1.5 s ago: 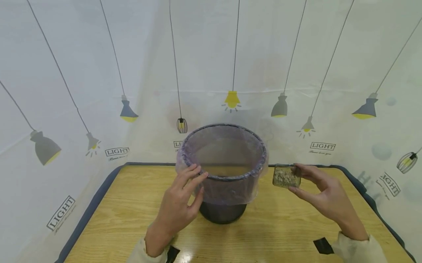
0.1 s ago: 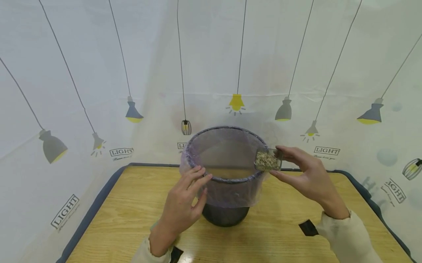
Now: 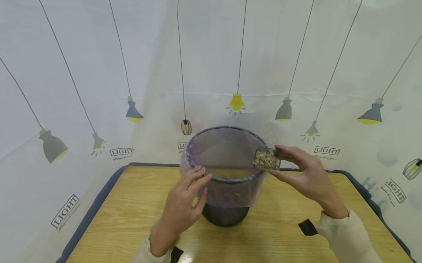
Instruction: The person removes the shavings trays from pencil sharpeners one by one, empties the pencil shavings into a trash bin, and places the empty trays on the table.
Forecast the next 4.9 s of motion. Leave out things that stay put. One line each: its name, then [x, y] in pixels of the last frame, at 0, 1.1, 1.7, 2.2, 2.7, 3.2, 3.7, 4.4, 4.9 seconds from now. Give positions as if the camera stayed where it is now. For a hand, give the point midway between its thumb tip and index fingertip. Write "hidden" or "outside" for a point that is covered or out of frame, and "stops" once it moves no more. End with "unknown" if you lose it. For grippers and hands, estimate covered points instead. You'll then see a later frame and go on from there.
clear plastic shavings tray: [267, 159] [256, 153] [253, 153] [252, 153] [251, 153] [250, 153] [250, 153] [249, 152] [247, 150]
right hand: [271, 159] [260, 154] [256, 154] [256, 153] [255, 153] [254, 154] [253, 154] stops

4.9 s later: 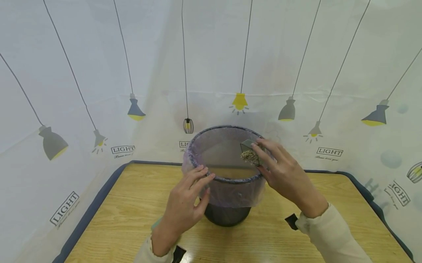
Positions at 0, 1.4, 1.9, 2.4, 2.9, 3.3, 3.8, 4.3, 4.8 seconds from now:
clear plastic shavings tray: [251, 150] [248, 149] [250, 148] [251, 150] [248, 149] [251, 148] [256, 149] [264, 155] [272, 159]
right hand: [254, 156] [253, 154] [251, 156] [251, 158] [253, 159] [253, 156] [258, 155] [267, 157] [275, 159]

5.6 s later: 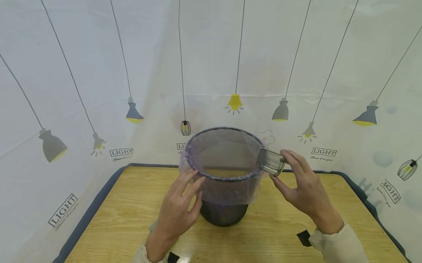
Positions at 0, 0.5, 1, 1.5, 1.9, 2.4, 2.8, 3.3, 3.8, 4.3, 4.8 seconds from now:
clear plastic shavings tray: [271, 162] [276, 165] [279, 168] [283, 174] [282, 179] [281, 186] [282, 191] [279, 198] [280, 203] [279, 207] [278, 213]
left hand: [203, 183] [202, 184] [202, 185] [201, 188] [199, 191] [196, 193] [194, 195] [192, 198] stops
right hand: [274, 162] [280, 165] [282, 170] [285, 174] [283, 178] [285, 185] [284, 191] [281, 197] [281, 201] [280, 204] [278, 208]

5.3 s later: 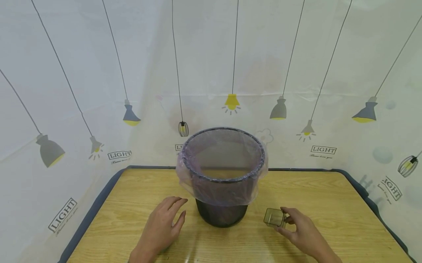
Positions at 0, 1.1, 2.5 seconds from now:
clear plastic shavings tray: [274, 218] [273, 223] [273, 228]
right hand: [275, 213] [274, 219] [274, 225]

